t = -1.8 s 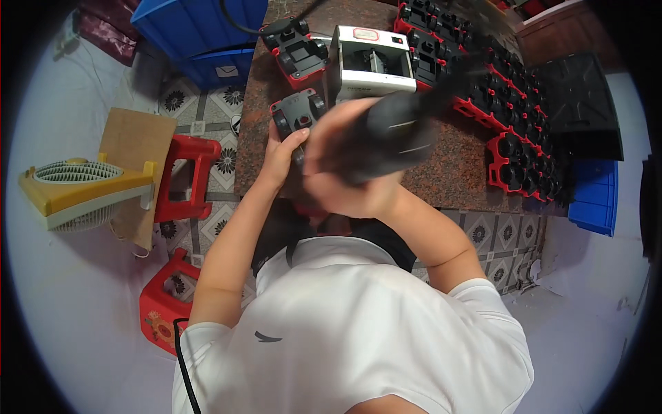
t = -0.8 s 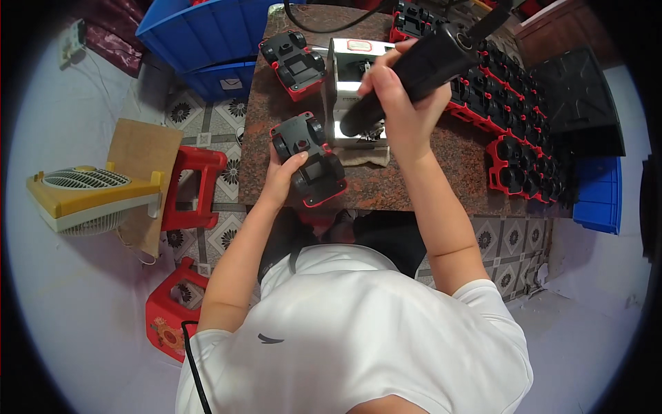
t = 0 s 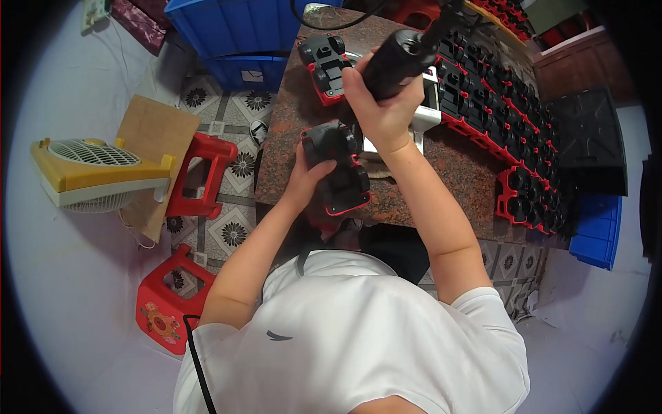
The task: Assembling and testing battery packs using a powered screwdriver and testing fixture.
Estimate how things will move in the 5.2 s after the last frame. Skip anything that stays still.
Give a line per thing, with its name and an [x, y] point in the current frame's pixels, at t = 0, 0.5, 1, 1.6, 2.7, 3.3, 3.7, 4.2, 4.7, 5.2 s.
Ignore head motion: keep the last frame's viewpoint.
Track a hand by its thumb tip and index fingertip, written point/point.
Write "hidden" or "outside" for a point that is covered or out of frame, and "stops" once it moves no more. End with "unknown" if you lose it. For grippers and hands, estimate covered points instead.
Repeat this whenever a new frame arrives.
black corded electric screwdriver: [391, 66] [375, 53] [460, 128] [453, 108] [327, 60] [475, 189] [478, 210] [475, 203] [480, 208] [470, 209]
red and black toy car: [336, 168] [336, 169] [334, 166] [333, 165] [339, 175] [296, 103] [296, 89] [296, 62] [297, 56] hidden
red and black toy car: [327, 68] [327, 68] [327, 68] [327, 68] [327, 68] [327, 68] [327, 68] [327, 68] [327, 68] [344, 62]
left hand: [329, 163]/[320, 135] [332, 163]/[319, 136] [328, 162]/[319, 140] [327, 162]/[317, 139] [334, 160]/[320, 133] [289, 96]/[284, 86] [312, 121]/[291, 73] [309, 93]/[296, 60] [296, 86]/[295, 63] [344, 64]/[342, 33]
right hand: [343, 72]/[372, 53] [329, 67]/[355, 46] [423, 116]/[447, 107] [424, 91]/[440, 78] [277, 81]/[306, 55] [449, 180]/[479, 158] [457, 203]/[483, 183] [449, 198]/[475, 176] [457, 203]/[482, 182] [442, 208]/[468, 184]

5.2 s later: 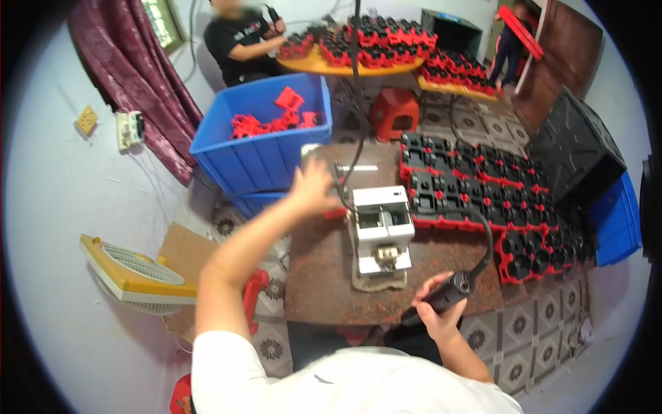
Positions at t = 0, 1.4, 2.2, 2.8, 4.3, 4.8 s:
black corded electric screwdriver: [441, 297] [436, 330] [457, 321] [444, 324] [487, 291] [491, 294]
red and black toy car: [335, 202] [436, 160] stops
red and black toy car: [423, 199] [414, 190] [426, 231] [427, 233] [338, 297] [322, 258]
red and black toy car: [449, 202] [455, 201] [480, 252] [488, 259] [482, 274] [482, 274]
left hand: [336, 203]/[329, 175] [443, 229]/[451, 202] [441, 275]/[453, 258] [442, 273]/[454, 258] [341, 334]/[355, 312] [330, 294]/[339, 270]
right hand: [416, 303]/[434, 279] [415, 351]/[442, 313] [440, 340]/[463, 303] [424, 343]/[451, 307] [452, 302]/[476, 272] [456, 300]/[483, 273]

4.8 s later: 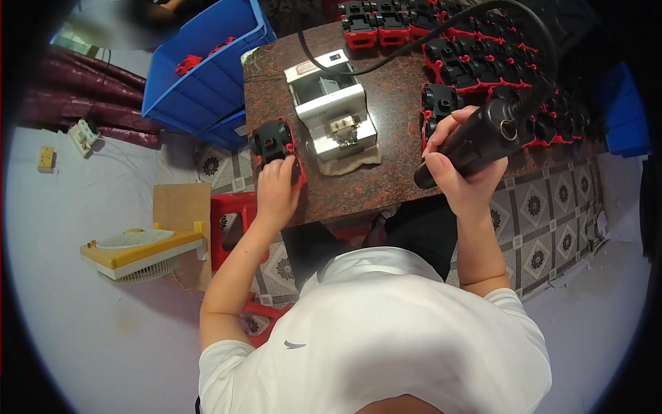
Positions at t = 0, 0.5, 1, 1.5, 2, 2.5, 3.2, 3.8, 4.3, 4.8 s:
black corded electric screwdriver: [473, 142] [529, 159] [524, 167] [404, 130] [370, 105] [353, 98] [318, 171] [317, 173] [355, 104] [353, 106]
red and black toy car: [276, 151] [277, 112] stops
red and black toy car: [440, 109] [447, 116] [386, 206] [296, 193] [291, 175] [306, 174] [310, 176] [309, 177] stops
left hand: [296, 188]/[293, 157] [431, 156]/[438, 128] [372, 244]/[380, 228] [306, 231]/[308, 212] [308, 213]/[277, 185] [300, 168]/[289, 151] [301, 173]/[280, 155] [302, 172]/[284, 157] [293, 177]/[275, 167] [296, 176]/[279, 163]
right hand: [421, 155]/[452, 112] [491, 151]/[526, 122] [510, 161]/[529, 121] [365, 139]/[393, 95] [335, 108]/[359, 75] [329, 98]/[333, 77] [300, 194]/[312, 135] [295, 197]/[288, 165] [331, 104]/[341, 72] [329, 107]/[337, 78]

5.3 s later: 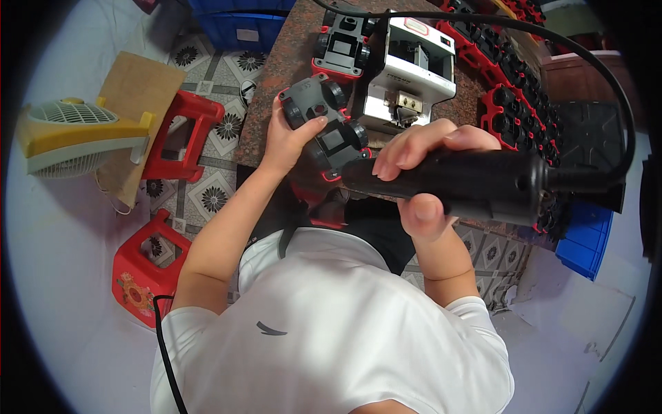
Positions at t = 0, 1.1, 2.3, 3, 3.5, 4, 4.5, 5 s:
black corded electric screwdriver: [455, 182] [477, 144] [450, 67] [391, 14] [499, 66] [480, 112] [426, 43] [345, 17]
red and black toy car: [325, 126] [326, 126] [326, 135] [328, 136] [325, 135] [324, 134] [326, 136] [330, 141]
right hand: [413, 218]/[455, 130] [458, 140]/[486, 106] [389, 45]/[442, 24] [333, 11]/outside [462, 33]/[506, 18] [449, 92]/[484, 82] [369, 25]/outside [280, 34]/outside

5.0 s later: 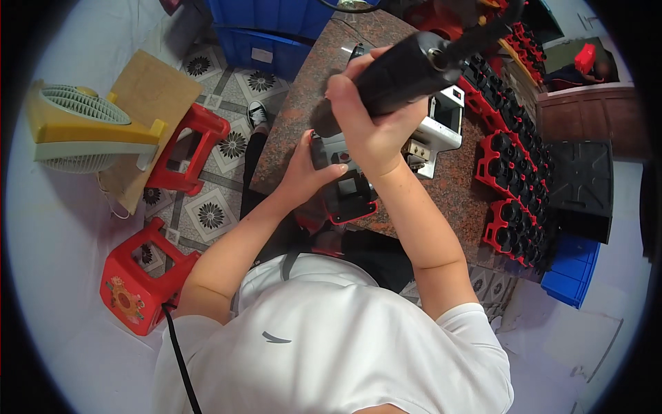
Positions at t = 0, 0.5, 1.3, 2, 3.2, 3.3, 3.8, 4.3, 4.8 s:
black corded electric screwdriver: [391, 81] [365, 83] [497, 223] [510, 211] [478, 214] [474, 210] [460, 192] [492, 187] [486, 176]
red and black toy car: [355, 57] [355, 57] [355, 57] [403, 110] [380, 163] [377, 164] [372, 158] [377, 159] [380, 161]
red and black toy car: [343, 178] [344, 189] [278, 51] hidden hidden hidden hidden hidden hidden
left hand: [342, 167]/[327, 133] [345, 163]/[331, 128] [266, 43]/[256, 39] [372, 72]/[358, 74] [349, 141]/[335, 116] stops
right hand: [330, 85]/[368, 53] [309, 89]/[335, 66] [493, 230]/[512, 193] [494, 194]/[521, 181] [458, 219]/[492, 178] unknown

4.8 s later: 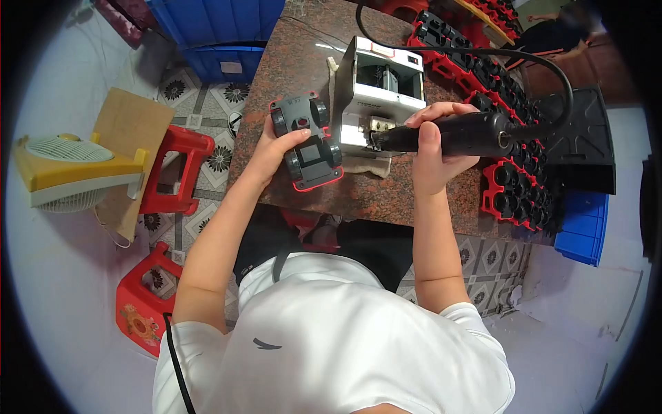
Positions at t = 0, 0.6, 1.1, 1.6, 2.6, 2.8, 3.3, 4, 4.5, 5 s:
black corded electric screwdriver: [450, 136] [422, 174] [357, 174] [389, 168] [444, 119] [441, 125] [457, 130] [450, 131] [441, 108] [404, 57]
red and black toy car: [306, 142] [298, 143] [280, 132] [294, 132] [311, 157] [309, 156] [308, 159] [313, 156] [312, 157] [308, 162]
left hand: [306, 132]/[293, 112] [306, 132]/[291, 112] [308, 128]/[295, 107] [310, 131]/[296, 106] [307, 147]/[296, 125] [308, 146]/[296, 124] [307, 147]/[297, 125] [307, 147]/[296, 126] [306, 146]/[296, 124] [310, 154]/[300, 127]
right hand: [425, 119]/[456, 99] [399, 188]/[426, 120] [292, 189]/[313, 142] [311, 214]/[360, 129] [412, 106]/[443, 90] [402, 112]/[441, 96] [423, 115]/[459, 98] [426, 113]/[454, 97] [415, 97]/[436, 77] [349, 52]/[386, 29]

